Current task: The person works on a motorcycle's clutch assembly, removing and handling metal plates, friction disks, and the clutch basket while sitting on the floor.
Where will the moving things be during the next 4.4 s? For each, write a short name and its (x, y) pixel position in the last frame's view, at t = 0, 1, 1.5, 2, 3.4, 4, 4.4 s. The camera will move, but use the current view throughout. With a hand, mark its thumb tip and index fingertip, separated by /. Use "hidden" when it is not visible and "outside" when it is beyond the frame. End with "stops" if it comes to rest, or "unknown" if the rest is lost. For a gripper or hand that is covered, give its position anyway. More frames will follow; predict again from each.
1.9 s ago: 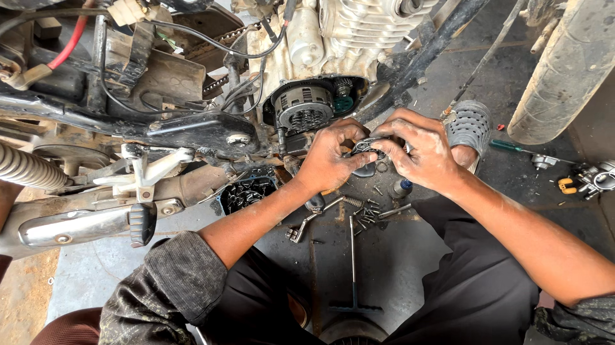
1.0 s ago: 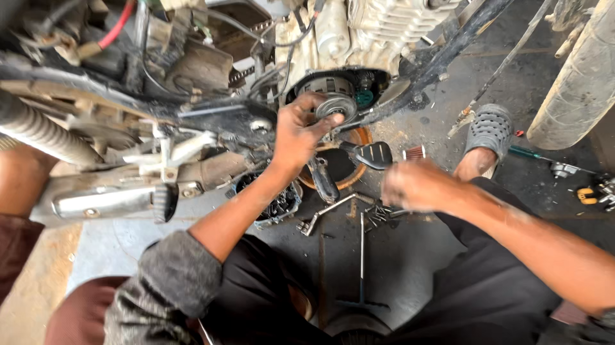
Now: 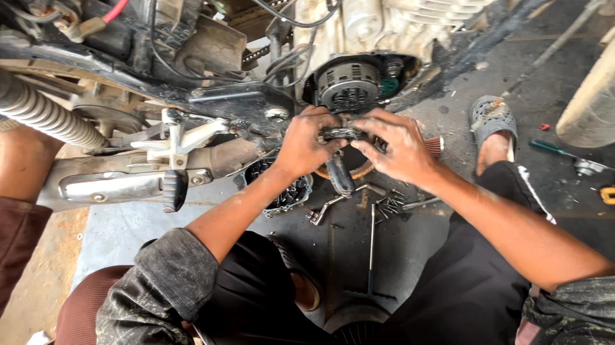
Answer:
round clutch lifter plate with bearing: (343, 134) (358, 126) (368, 133) (343, 147) (354, 159) (364, 165) (364, 177)
left hand: (342, 145)/(335, 128) (357, 133)/(354, 122) (371, 141)/(362, 127) (344, 154)/(333, 140) (359, 167)/(348, 144) (364, 177)/(356, 153) (363, 186)/(356, 166)
right hand: (355, 145)/(355, 123) (381, 168)/(389, 146) (378, 187)/(383, 175) (351, 160)/(361, 130) (356, 207)/(391, 169) (350, 206)/(374, 205) (352, 216)/(364, 208)

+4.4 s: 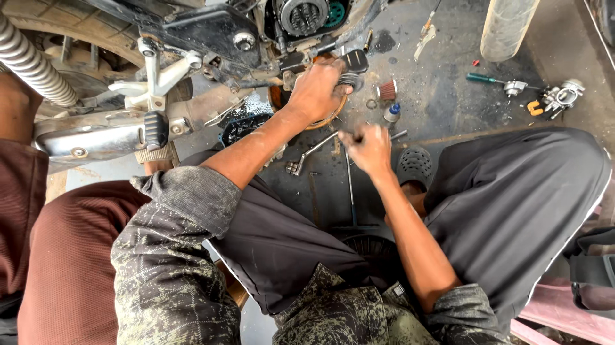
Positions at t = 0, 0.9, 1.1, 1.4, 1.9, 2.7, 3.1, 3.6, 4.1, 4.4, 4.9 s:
round clutch lifter plate with bearing: (348, 81) (322, 62) (322, 55) (317, 48) (333, 34) (343, 31) (343, 32) (335, 41) (342, 59) (337, 61) (364, 39)
left hand: (348, 90)/(340, 72) (324, 69)/(314, 51) (323, 63)/(314, 45) (321, 57)/(309, 37) (334, 44)/(323, 20) (345, 40)/(336, 10) (345, 42)/(335, 14) (342, 52)/(328, 27) (340, 71)/(335, 38) (341, 72)/(336, 54) (369, 51)/(358, 27)
right hand: (340, 127)/(351, 116) (336, 90)/(345, 69) (325, 85)/(341, 48) (333, 81)/(340, 56) (334, 69)/(361, 29) (325, 77)/(355, 39) (326, 76)/(355, 41) (325, 82)/(348, 43) (352, 63)/(351, 63) (348, 62)/(350, 60) (355, 76)/(383, 51)

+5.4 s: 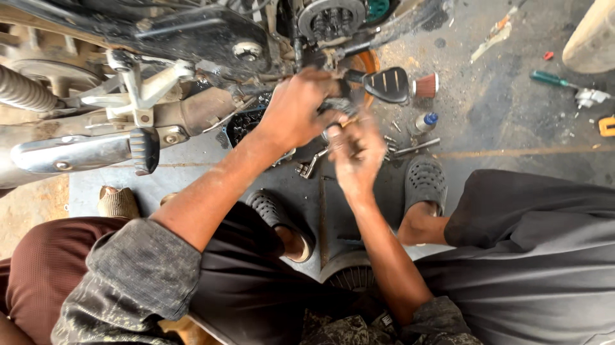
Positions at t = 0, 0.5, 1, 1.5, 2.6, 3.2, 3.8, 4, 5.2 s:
round clutch lifter plate with bearing: (337, 106) (300, 98) (270, 91) (243, 99) (248, 99) (252, 101) (307, 85) (287, 116) (356, 167)
left hand: (340, 120)/(333, 98) (318, 99)/(296, 92) (299, 86)/(292, 82) (302, 95)/(293, 75) (302, 98)/(293, 78) (321, 110)/(322, 84) (327, 93)/(322, 37) (321, 107)/(313, 80) (316, 133)/(315, 113)
right hand: (339, 128)/(374, 98) (343, 110)/(345, 98) (337, 80)/(346, 62) (330, 46)/(344, 45) (346, 40)/(340, 49) (333, 110)/(333, 108) (288, 157)/(290, 155) (336, 119)/(325, 119) (359, 164)/(358, 168)

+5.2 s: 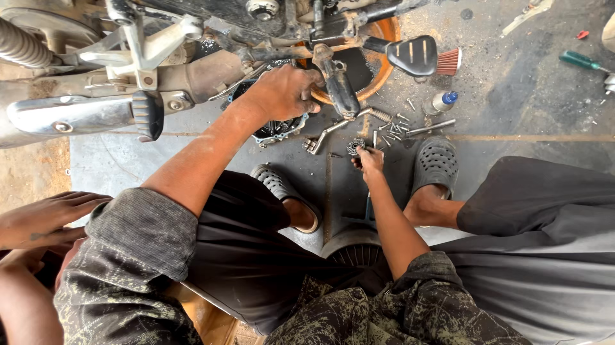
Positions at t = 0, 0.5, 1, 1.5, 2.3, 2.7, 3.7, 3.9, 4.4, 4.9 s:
left hand: (316, 110)/(317, 87) (327, 101)/(329, 76) (328, 101)/(332, 76) (325, 100)/(330, 71) (330, 8)/(315, 15) (328, 5)/(314, 14) (294, 47)/(275, 38) (295, 47)/(277, 38) (303, 44)/(299, 24) (304, 45)/(299, 26)
right hand: (358, 147)/(356, 151) (370, 144)/(370, 142) (373, 147)/(370, 141) (382, 138)/(382, 137) (422, 82)/(424, 76) (420, 83)/(419, 78) outside outside/(347, 3) (347, 59)/(339, 55) (342, 11)/(334, 26)

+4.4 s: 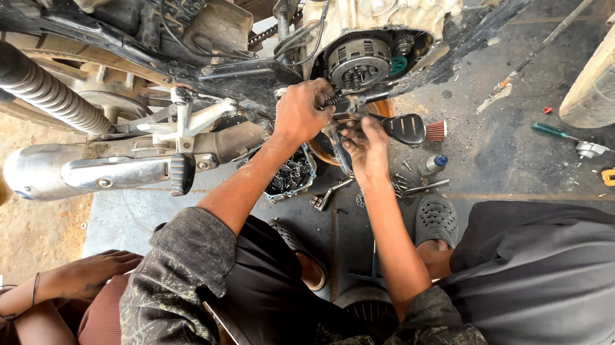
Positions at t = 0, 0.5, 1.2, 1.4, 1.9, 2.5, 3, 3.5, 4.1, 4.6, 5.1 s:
steel rod-shaped socket tool: (428, 186) (428, 186) (428, 186) (428, 186) (428, 186) (428, 186) (428, 186) (428, 186) (428, 186) (440, 176) (454, 189)
bunch of dark clutch springs: (332, 99) (334, 100) (334, 100) (333, 104) (362, 133) (383, 173) (383, 204) (391, 205) stops
left hand: (332, 110)/(329, 95) (332, 111)/(329, 97) (330, 111)/(327, 97) (330, 112)/(327, 100) (348, 147)/(347, 127) (349, 138)/(346, 122) (346, 142)/(340, 129) (364, 149)/(360, 135) (386, 171)/(385, 152) (384, 190)/(385, 172) (370, 183)/(372, 165)
right hand: (365, 121)/(358, 118) (360, 86)/(353, 96) (353, 86)/(347, 94) (355, 100)/(352, 104) (365, 136)/(363, 138) (371, 172)/(373, 168) (375, 208)/(376, 197) (388, 209)/(389, 199) (415, 184)/(421, 186) (416, 178)/(417, 189) (436, 187)/(431, 187)

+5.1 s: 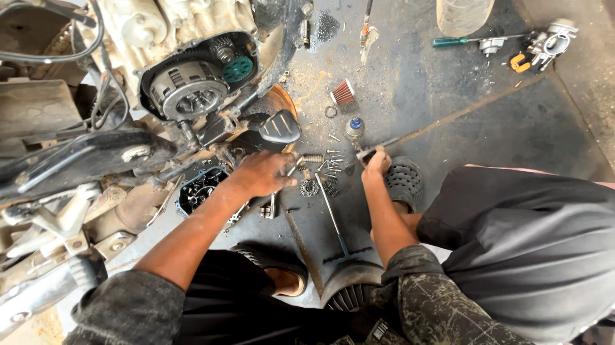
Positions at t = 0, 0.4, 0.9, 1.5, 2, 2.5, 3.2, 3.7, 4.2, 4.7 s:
steel rod-shaped socket tool: (377, 149) (378, 106) (255, 226) (218, 187) (227, 185) (230, 166) (190, 124) (192, 121) (165, 143) (165, 140)
left hand: (297, 184)/(294, 165) (300, 181)/(294, 160) (259, 227)/(252, 213) (232, 156)/(231, 156) (230, 151)/(242, 151) (257, 156)/(249, 138) (196, 106)/(186, 96) (196, 104)/(187, 98) stops
right hand: (377, 143)/(374, 145) (379, 109)/(372, 104) (275, 176)/(272, 190) (252, 168)/(245, 189) (252, 175)/(249, 185) (260, 153)/(256, 148) (236, 101)/(236, 88) (240, 102)/(244, 89) (245, 117)/(262, 101) (234, 109)/(248, 90)

